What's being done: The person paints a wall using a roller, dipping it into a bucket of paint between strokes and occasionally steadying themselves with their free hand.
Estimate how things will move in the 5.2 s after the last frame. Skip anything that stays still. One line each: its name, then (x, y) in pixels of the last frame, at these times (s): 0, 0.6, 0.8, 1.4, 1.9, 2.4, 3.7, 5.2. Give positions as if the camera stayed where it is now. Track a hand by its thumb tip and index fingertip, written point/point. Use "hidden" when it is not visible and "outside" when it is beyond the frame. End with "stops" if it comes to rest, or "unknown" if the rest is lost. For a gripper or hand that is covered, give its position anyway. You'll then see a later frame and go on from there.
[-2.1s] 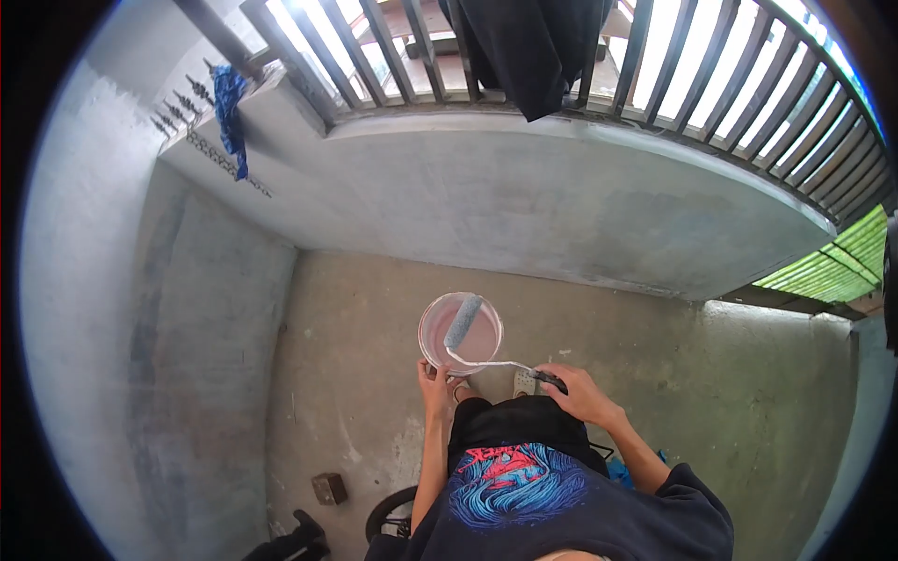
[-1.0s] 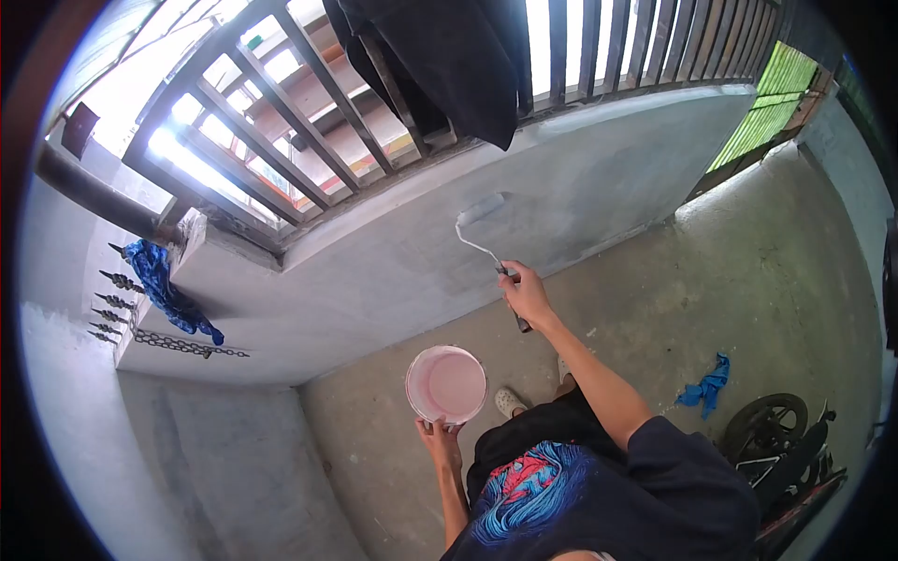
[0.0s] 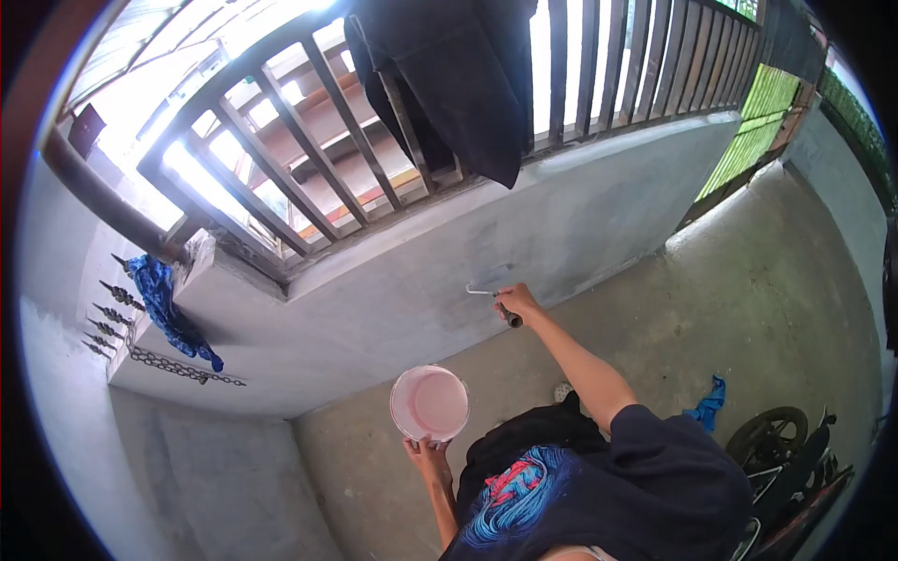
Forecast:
small pink paint bucket: (429, 405) (412, 417) (408, 416) (403, 421) (404, 424) (404, 426) (388, 450) (386, 453)
paint roller with black handle: (488, 292) (477, 287) (465, 287) (459, 288) (466, 299) (464, 306) (414, 307) (419, 311)
left hand: (428, 436)/(414, 430) (414, 448)/(400, 443) (410, 446)/(396, 441) (404, 451)/(391, 445) (405, 456)/(392, 449) (404, 456)/(393, 449) (394, 479)/(381, 474) (390, 482)/(378, 476)
right hand: (497, 297)/(495, 297) (497, 312)/(496, 298) (487, 312)/(485, 299) (476, 310)/(476, 296) (475, 312)/(478, 300) (474, 322)/(478, 310) (433, 330)/(433, 322) (433, 325)/(435, 313)

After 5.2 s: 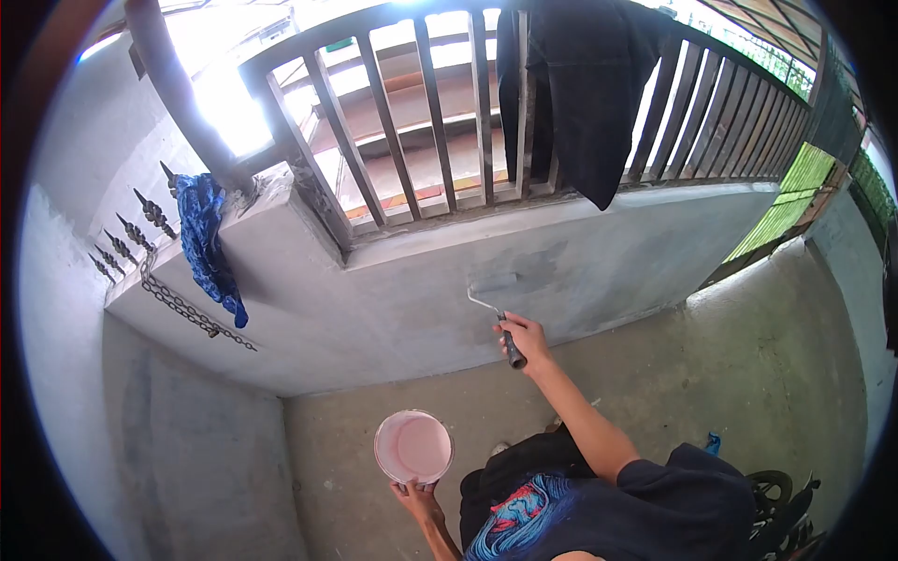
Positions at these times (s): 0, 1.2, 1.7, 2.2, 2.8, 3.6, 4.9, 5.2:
small pink paint bucket: (414, 449) (418, 452) (417, 454) (417, 458) (399, 463) (412, 453) (338, 391) (349, 386)
paint roller with black handle: (490, 307) (497, 311) (498, 296) (485, 308) (460, 321) (465, 296) (428, 322) (406, 310)
left hand: (413, 480)/(398, 473) (418, 485)/(401, 477) (415, 486)/(401, 477) (417, 489)/(401, 480) (403, 494)/(388, 486) (418, 484)/(397, 478) (324, 415)/(319, 404) (333, 410)/(329, 398)
right hand: (503, 323)/(502, 313) (502, 322)/(506, 312) (511, 320)/(513, 304) (500, 338)/(502, 323) (460, 328)/(458, 332) (476, 318)/(472, 325) (432, 330)/(429, 333) (413, 327)/(413, 334)

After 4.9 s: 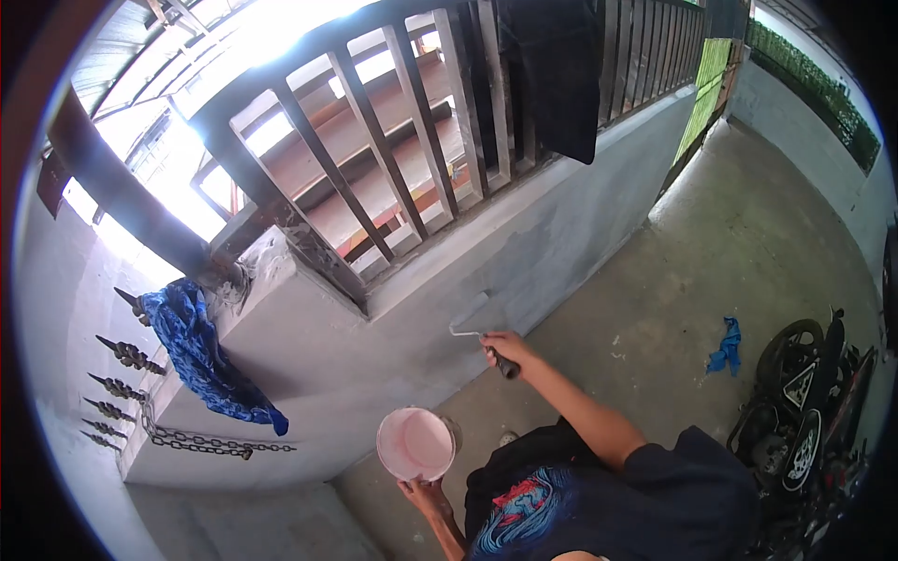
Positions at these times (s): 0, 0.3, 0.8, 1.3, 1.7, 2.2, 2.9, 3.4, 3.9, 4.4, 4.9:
small pink paint bucket: (417, 445) (425, 434) (422, 434) (417, 441) (426, 426) (426, 440) (420, 438) (414, 452) (415, 448) (418, 452) (409, 456)
paint roller with black handle: (474, 334) (463, 329) (467, 334) (464, 340) (469, 344) (465, 348) (461, 363) (448, 360) stops
left hand: (417, 474)/(404, 467) (423, 465)/(411, 456) (422, 463)/(408, 454) (414, 469)/(403, 461) (421, 457)/(410, 448) (423, 470)/(411, 463) (418, 469)/(407, 461) (412, 481)/(399, 474) (413, 479)/(401, 471) (412, 479)/(406, 474) (408, 485)/(398, 478)
right hand: (482, 339)/(480, 343) (479, 341)/(481, 348) (480, 344)/(481, 349) (470, 350)/(473, 354) (473, 354)/(474, 359) (471, 360)/(470, 364) (471, 375)/(471, 379) (450, 367)/(450, 370) stops

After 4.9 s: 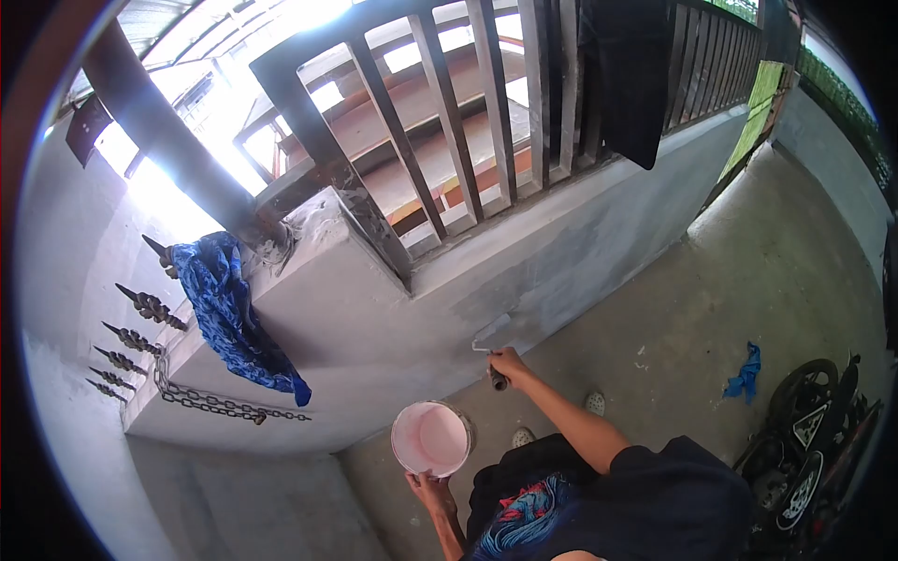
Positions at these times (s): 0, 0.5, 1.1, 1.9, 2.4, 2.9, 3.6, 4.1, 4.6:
small pink paint bucket: (431, 440) (441, 435) (445, 444) (433, 447) (436, 445) (432, 448) (457, 419) (575, 352) (754, 309)
paint roller with black handle: (488, 351) (475, 350) (482, 359) (465, 361) (463, 361) (471, 357) (543, 317) (693, 361) (802, 358)
left hand: (426, 470)/(416, 461) (433, 465)/(423, 455) (436, 473)/(428, 463) (429, 477)/(417, 468) (426, 473)/(420, 465) (427, 475)/(418, 468) (445, 446)/(437, 438) (556, 370)/(546, 359) (742, 309)/(736, 302)
right hand: (486, 358)/(485, 362) (484, 365)/(484, 370) (487, 371)/(486, 374) (466, 373)/(466, 377) (461, 367)/(461, 371) (469, 360)/(469, 364) (546, 326)/(545, 326) (690, 384)/(693, 371) (792, 386)/(794, 375)

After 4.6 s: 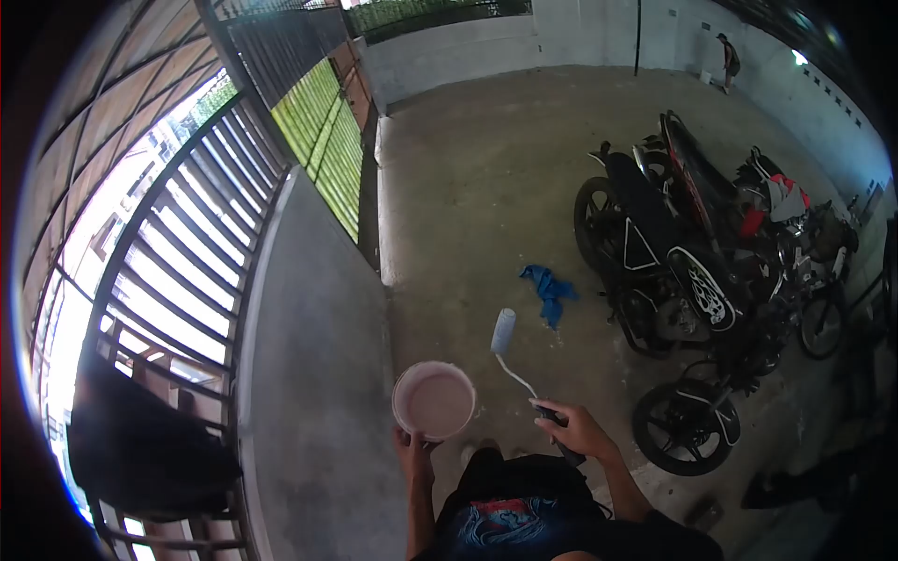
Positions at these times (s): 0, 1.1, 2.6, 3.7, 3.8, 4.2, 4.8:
small pink paint bucket: (434, 401) (429, 167) (434, 83) (454, 58) (459, 54) (485, 50) (523, 43)
paint roller with black handle: (522, 383) (447, 162) (436, 82) (454, 53) (459, 48) (484, 42) (533, 35)
left hand: (420, 430)/(412, 424) (414, 177)/(410, 176) (425, 86)/(423, 85) (446, 58)/(445, 59) (452, 54)/(451, 55) (478, 50)/(477, 50) (516, 42)/(515, 42)
right hand: (540, 427)/(534, 404) (462, 184)/(465, 174) (441, 83)/(441, 81) (462, 53)/(463, 53) (466, 49)/(468, 50) (484, 45)/(487, 45) (531, 38)/(534, 37)

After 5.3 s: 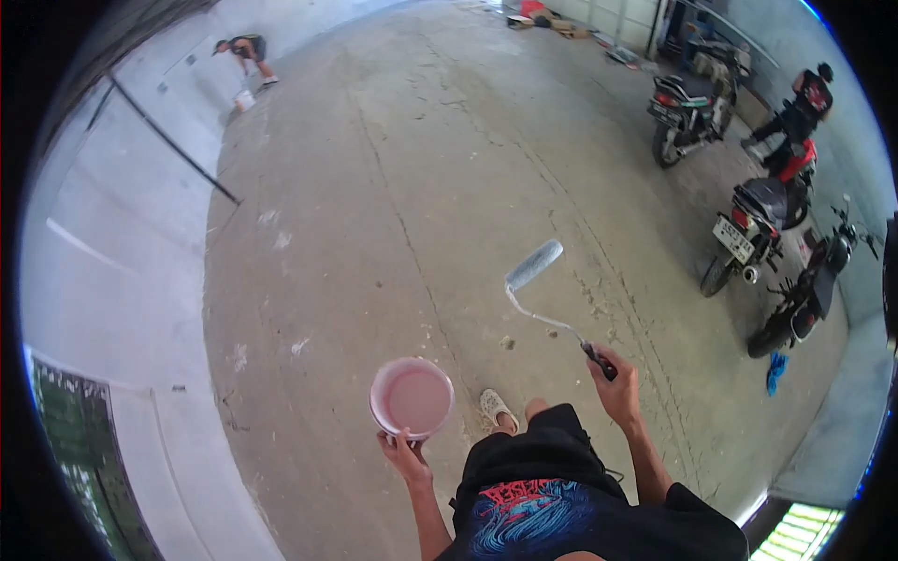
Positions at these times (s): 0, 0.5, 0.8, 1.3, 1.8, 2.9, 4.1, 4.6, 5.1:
small pink paint bucket: (413, 398) (393, 226) (386, 165) (388, 84) (393, 38) (397, 1) outside outside outside
paint roller with black handle: (540, 318) (547, 180) (561, 120) (435, 59) (393, 31) outside outside outside outside
left hand: (407, 433)/(392, 430) (380, 243)/(369, 246) (375, 170)/(364, 176) (376, 89)/(369, 93) (381, 43)/(377, 43) (389, 4)/(387, 4) outside outside outside
right hand: (594, 368)/(596, 352) (572, 211)/(576, 204) (570, 139)/(576, 136) (460, 60)/(462, 57) (416, 26)/(415, 26) outside outside outside outside

